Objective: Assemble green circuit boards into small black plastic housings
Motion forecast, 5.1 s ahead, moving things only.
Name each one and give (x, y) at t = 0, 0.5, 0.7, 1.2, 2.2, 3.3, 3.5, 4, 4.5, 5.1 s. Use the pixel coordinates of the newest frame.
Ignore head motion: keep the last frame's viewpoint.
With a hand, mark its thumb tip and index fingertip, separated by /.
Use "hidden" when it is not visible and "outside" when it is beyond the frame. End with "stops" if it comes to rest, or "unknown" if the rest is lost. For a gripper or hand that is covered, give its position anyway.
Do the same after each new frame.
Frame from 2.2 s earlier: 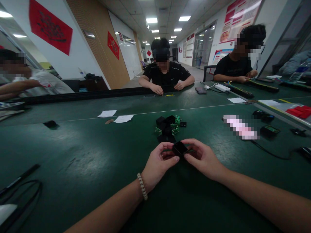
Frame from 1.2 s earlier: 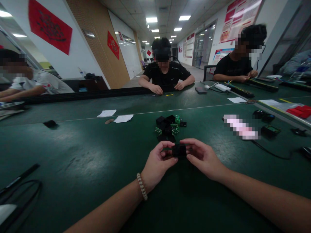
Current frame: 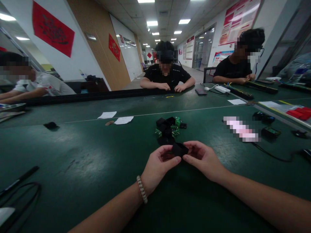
right hand: (183, 158)/(183, 146) (184, 159)/(183, 147) (184, 160)/(183, 147) (184, 160)/(181, 148) (183, 161)/(180, 150) (183, 162)/(179, 151) stops

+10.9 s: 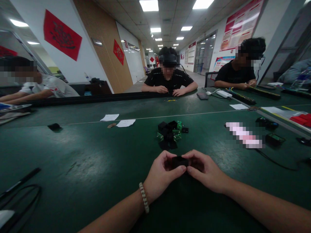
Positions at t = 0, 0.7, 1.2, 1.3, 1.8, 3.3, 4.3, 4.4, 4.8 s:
right hand: (186, 170)/(182, 161) (186, 168)/(182, 163) (186, 166)/(183, 163) (186, 167)/(182, 162) (186, 170)/(182, 161) (186, 168)/(181, 159) (188, 159)/(181, 158) (188, 158)/(181, 156) (188, 156)/(180, 154)

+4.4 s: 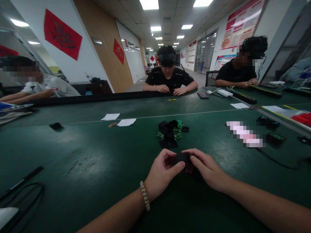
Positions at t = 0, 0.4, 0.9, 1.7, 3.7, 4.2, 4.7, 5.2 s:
left hand: (184, 164)/(177, 157) (184, 164)/(178, 156) (183, 162)/(177, 155) (179, 158)/(175, 153) unknown
right hand: (189, 157)/(182, 155) (189, 155)/(181, 153) (188, 155)/(186, 155) (186, 163)/(183, 156) (186, 167)/(184, 156) (185, 168)/(183, 156) (186, 167)/(184, 156) (189, 168)/(185, 154)

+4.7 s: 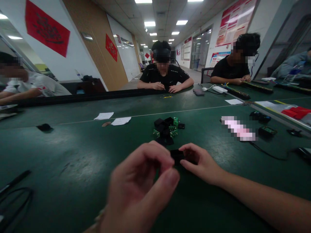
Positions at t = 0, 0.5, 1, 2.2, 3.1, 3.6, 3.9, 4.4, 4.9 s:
small black plastic housing: (177, 157) (177, 155) (177, 157) (177, 150) (179, 152) (178, 150) (177, 150) (177, 150) (174, 151)
left hand: (162, 178)/(162, 166) (177, 165)/(175, 151) (177, 167)/(175, 152) (172, 151)/(174, 152) (174, 154)/(174, 146) (173, 152)/(173, 149) (172, 151)/(173, 150) (175, 155)/(173, 147) (174, 155)/(171, 144)
right hand: (182, 163)/(179, 152) (185, 164)/(180, 151) (184, 161)/(181, 149) (184, 155)/(181, 146) (184, 159)/(178, 144) (184, 155)/(181, 143) (184, 156)/(180, 146) (183, 157)/(181, 147) (183, 158)/(182, 144)

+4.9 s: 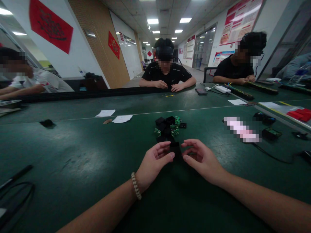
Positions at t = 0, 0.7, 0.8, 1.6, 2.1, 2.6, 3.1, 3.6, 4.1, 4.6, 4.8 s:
small black plastic housing: (175, 151) (177, 149) (177, 147) (177, 148) (182, 147) (180, 151) (179, 151) (179, 152) (180, 152) (178, 152) (177, 152)
left hand: (175, 154)/(172, 143) (174, 152)/(174, 144) (172, 149)/(174, 145) (175, 154)/(174, 145) (168, 148)/(175, 146) (180, 163)/(178, 147) (179, 163)/(176, 146) (174, 153)/(173, 148) (177, 158)/(174, 149) (177, 158)/(174, 146) (175, 156)/(174, 147)
right hand: (184, 158)/(183, 144) (184, 160)/(182, 139) (185, 160)/(182, 139) (184, 161)/(181, 140) (186, 154)/(184, 137) (183, 164)/(181, 142) (183, 164)/(179, 142) (184, 161)/(189, 155) (184, 157)/(184, 145) (184, 160)/(183, 146) (184, 161)/(182, 147)

